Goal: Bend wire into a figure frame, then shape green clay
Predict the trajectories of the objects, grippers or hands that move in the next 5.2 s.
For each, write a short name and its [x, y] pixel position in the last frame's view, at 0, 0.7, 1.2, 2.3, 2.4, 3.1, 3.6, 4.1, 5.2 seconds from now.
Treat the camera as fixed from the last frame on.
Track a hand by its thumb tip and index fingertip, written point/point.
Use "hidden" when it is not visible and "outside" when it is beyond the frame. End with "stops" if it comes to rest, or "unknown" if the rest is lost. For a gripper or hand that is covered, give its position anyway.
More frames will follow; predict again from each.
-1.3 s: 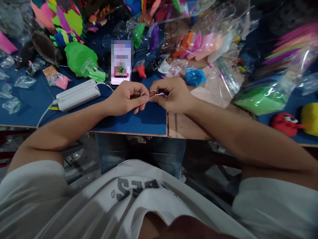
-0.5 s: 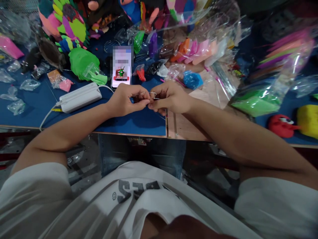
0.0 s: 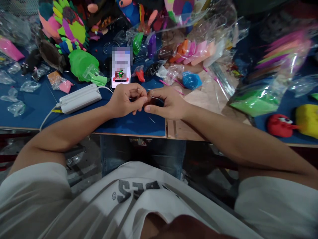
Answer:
thin silver wire: [150, 98] [150, 94] [150, 91] [149, 96] [149, 95] [151, 93] [151, 89] [149, 90] [146, 91]
left hand: [151, 101]/[143, 102] [154, 96]/[143, 98] [157, 101]/[142, 101] [159, 102]/[142, 101] [157, 101]/[143, 101] [154, 100]/[147, 88] [153, 98]/[144, 85] [150, 92]/[136, 98] [147, 85]/[142, 87]
right hand: [143, 115]/[147, 110] [148, 91]/[151, 101] [148, 102]/[156, 108] [153, 92]/[151, 96] [152, 90]/[151, 96] [145, 89]/[151, 95] [147, 89]/[154, 97] [143, 96]/[152, 103] [140, 104]/[144, 98]

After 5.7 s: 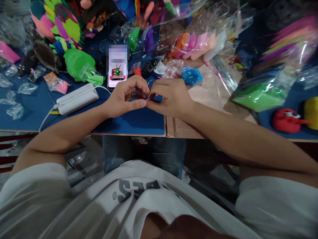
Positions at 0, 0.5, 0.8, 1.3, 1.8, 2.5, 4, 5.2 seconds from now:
thin silver wire: [149, 95] [146, 91] [146, 89] [145, 91] [144, 98] [141, 90] [144, 95] [146, 92]
left hand: [150, 106]/[144, 97] [151, 94]/[140, 98] [148, 89]/[137, 94] [144, 86]/[132, 90] [149, 93]/[138, 96] [145, 81]/[132, 88] [151, 95]/[141, 95] [148, 96]/[140, 94]
right hand: [140, 102]/[147, 100] [138, 103]/[146, 100] [139, 103]/[142, 97] [158, 81]/[151, 77] [142, 93]/[152, 97] [147, 91]/[148, 87] [140, 98]/[146, 96] [143, 94]/[150, 95]

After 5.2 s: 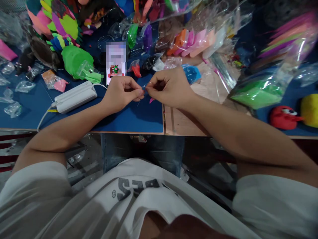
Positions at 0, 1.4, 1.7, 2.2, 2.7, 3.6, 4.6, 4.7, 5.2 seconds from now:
thin silver wire: [144, 90] [142, 88] [142, 89] [142, 86] [140, 92] [146, 94] [148, 86] [146, 81] [143, 81]
left hand: [147, 94]/[139, 92] [145, 88]/[135, 89] [145, 90]/[134, 91] [147, 87]/[137, 88] [141, 91]/[136, 90] [152, 94]/[136, 91] [151, 86]/[140, 85] [151, 85]/[140, 85] [152, 85]/[140, 90]
right hand: [142, 92]/[149, 93] [137, 92]/[145, 93] [134, 92]/[149, 98] [140, 92]/[144, 93] [141, 104]/[142, 94] [143, 95]/[143, 90] [143, 86]/[150, 86] [146, 79]/[151, 82] [146, 86]/[146, 87]

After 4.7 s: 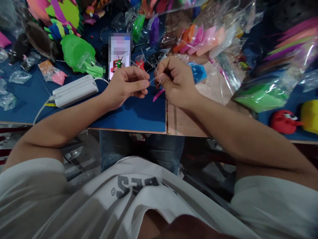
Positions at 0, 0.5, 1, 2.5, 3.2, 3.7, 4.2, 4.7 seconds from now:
thin silver wire: [152, 77] [149, 76] [147, 79] [147, 77] [148, 75] [146, 75] [146, 74] [146, 71]
left hand: [157, 81]/[144, 81] [157, 81]/[144, 86] [153, 88]/[142, 89] [158, 83]/[144, 90] [144, 91]/[146, 78] [140, 91]/[145, 80] [141, 89]/[146, 76] [142, 77]/[142, 80]
right hand: [152, 74]/[156, 78] [152, 82]/[150, 84] [145, 91]/[151, 91] [149, 84]/[150, 87] [140, 85]/[148, 86] [136, 90]/[146, 89] [145, 80]/[149, 89] [143, 77]/[152, 88]

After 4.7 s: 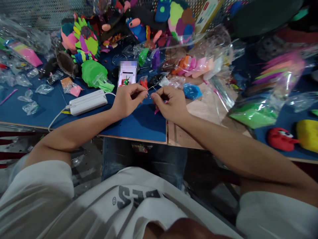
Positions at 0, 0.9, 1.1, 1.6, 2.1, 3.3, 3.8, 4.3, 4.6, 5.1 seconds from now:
thin silver wire: [151, 88] [151, 91] [150, 91] [149, 91] [149, 90] [152, 94] stops
left hand: [147, 93]/[147, 95] [145, 99]/[145, 101] [144, 98]/[144, 99] [148, 97]/[145, 99] [148, 94]/[143, 95] [154, 98]/[143, 102] [153, 105]/[147, 101] [152, 102]/[145, 98] [156, 101]/[148, 99] [154, 105]/[148, 105]
right hand: [148, 93]/[155, 102] [148, 98]/[154, 104] [146, 96]/[153, 104] [145, 99]/[154, 105] [148, 98]/[153, 103] [150, 106]/[149, 106] [147, 106]/[148, 104] [153, 101]/[151, 101] [153, 95]/[155, 101] [150, 100]/[155, 106]

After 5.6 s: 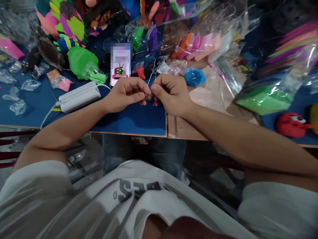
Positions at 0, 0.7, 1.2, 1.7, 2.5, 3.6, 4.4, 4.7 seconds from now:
left hand: [153, 97]/[146, 96] [153, 101]/[144, 98] [154, 101]/[143, 99] [152, 92]/[146, 99] [153, 102]/[143, 97] [146, 93]/[139, 98] [148, 84]/[145, 94] [151, 88]/[144, 95]
right hand: [149, 91]/[152, 96] [147, 92]/[153, 97] [144, 96]/[154, 99] [146, 97]/[156, 95] [145, 88]/[157, 95] [144, 93]/[154, 98] stops

